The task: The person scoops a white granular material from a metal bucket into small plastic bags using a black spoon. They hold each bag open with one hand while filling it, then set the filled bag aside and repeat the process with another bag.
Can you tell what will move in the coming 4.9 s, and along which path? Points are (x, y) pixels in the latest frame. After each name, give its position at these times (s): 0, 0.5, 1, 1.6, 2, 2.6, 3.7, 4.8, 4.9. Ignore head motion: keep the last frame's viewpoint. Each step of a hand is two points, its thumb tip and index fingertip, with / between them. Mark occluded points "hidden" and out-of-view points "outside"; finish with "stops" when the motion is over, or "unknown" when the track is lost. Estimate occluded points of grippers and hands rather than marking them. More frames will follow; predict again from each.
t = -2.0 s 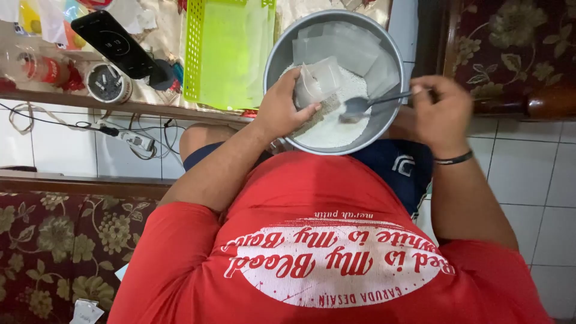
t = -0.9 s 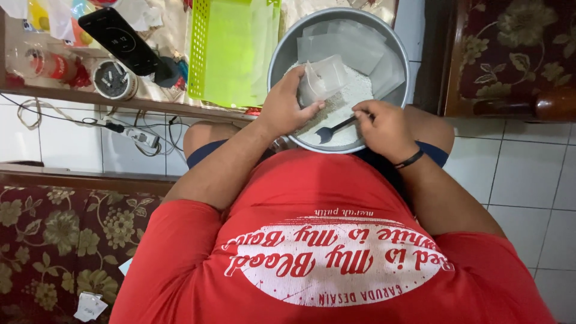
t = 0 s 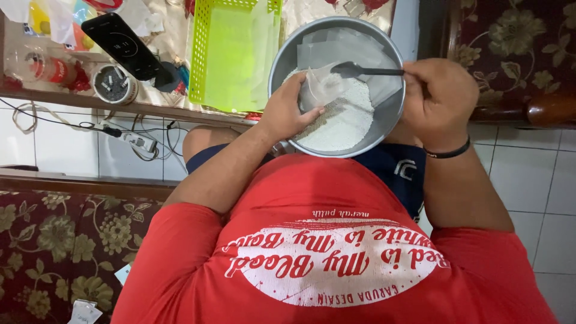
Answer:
black spoon: (373, 71) (362, 117) (359, 122) (373, 76) (388, 93) (349, 126) (365, 109) (377, 78) (372, 80)
right hand: (410, 71)/(405, 68) (386, 109)/(384, 105) (380, 108)/(376, 104) (412, 75)/(407, 71) (426, 83)/(423, 79) (367, 113)/(364, 110) (388, 100)/(385, 96) (417, 85)/(413, 80) (409, 87)/(406, 83)

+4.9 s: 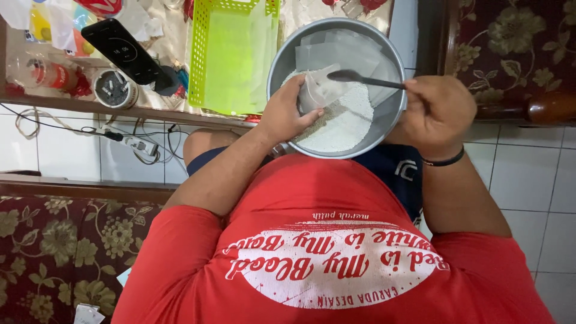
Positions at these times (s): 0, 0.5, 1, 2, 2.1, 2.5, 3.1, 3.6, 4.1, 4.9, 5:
black spoon: (371, 81) (349, 121) (368, 116) (400, 86) (379, 102) (343, 127) (400, 85) (387, 75) (340, 131) (385, 76) (368, 77)
right hand: (408, 87)/(405, 84) (364, 114)/(362, 110) (390, 102)/(384, 96) (445, 78)/(441, 74) (406, 94)/(405, 91) (353, 118)/(349, 114) (441, 66)/(436, 64) (435, 72)/(427, 71) (351, 120)/(348, 118) (427, 66)/(421, 63) (406, 76)/(399, 73)

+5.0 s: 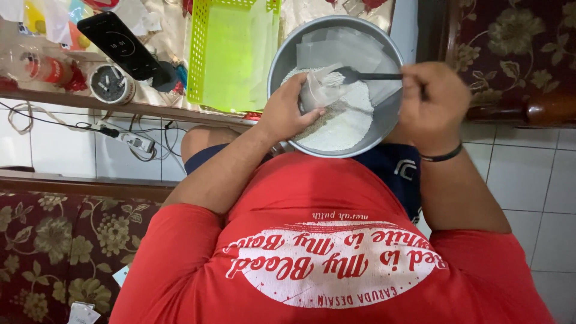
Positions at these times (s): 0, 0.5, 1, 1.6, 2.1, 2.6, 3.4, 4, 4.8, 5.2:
black spoon: (372, 76) (379, 108) (347, 130) (384, 76) (396, 90) (343, 129) (373, 78) (350, 120) (396, 84) (398, 67)
right hand: (410, 76)/(403, 73) (404, 96)/(404, 93) (360, 117)/(358, 113) (429, 69)/(423, 63) (436, 79)/(429, 75) (355, 115)/(352, 113) (413, 82)/(408, 77) (363, 111)/(362, 106) (438, 71)/(433, 67) (447, 74)/(442, 66)

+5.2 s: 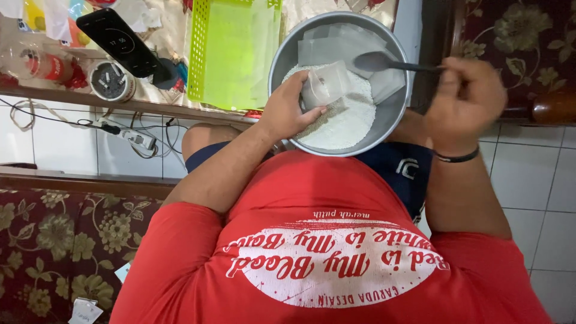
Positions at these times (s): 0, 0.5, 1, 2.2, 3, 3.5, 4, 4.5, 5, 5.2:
black spoon: (401, 66) (343, 126) (382, 106) (340, 126) (392, 68) (357, 115) (360, 117) (390, 78) (356, 118) (342, 130)
right hand: (451, 73)/(446, 64) (354, 114)/(351, 111) (417, 84)/(413, 81) (355, 111)/(351, 107) (442, 70)/(436, 64) (376, 101)/(371, 97) (385, 100)/(380, 95) (438, 76)/(432, 72) (373, 109)/(370, 105) (356, 120)/(351, 117)

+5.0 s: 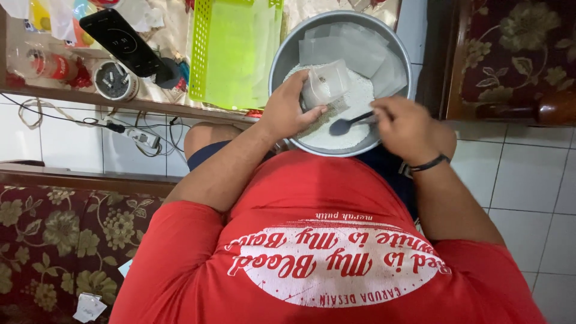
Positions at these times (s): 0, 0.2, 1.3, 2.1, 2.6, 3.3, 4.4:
black spoon: (357, 119) (343, 130) (412, 60) (356, 99) (358, 100) (359, 100) (355, 108)
left hand: (329, 108)/(312, 71) (330, 108)/(312, 71) (324, 114)/(313, 66) (329, 114)/(316, 75) (322, 111)/(313, 80) (324, 117)/(312, 91) (316, 97)/(311, 70)
right hand: (375, 109)/(371, 105) (357, 120)/(352, 118) (459, 64)/(454, 55) (372, 95)/(369, 90) (374, 97)/(370, 89) (374, 97)/(370, 91) (378, 100)/(371, 95)

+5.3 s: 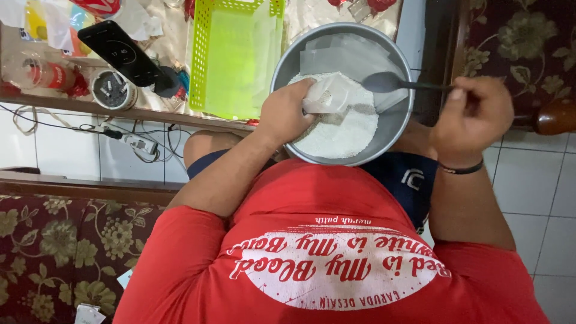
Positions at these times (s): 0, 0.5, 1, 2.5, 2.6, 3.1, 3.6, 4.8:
black spoon: (412, 86) (352, 123) (396, 113) (368, 124) (379, 121) (393, 88) (348, 126) (417, 91)
right hand: (462, 89)/(457, 79) (368, 114)/(364, 109) (436, 98)/(432, 94) (395, 111)/(390, 106) (416, 106)/(408, 101) (434, 99)/(427, 92) (362, 117)/(359, 113) (463, 88)/(458, 83)

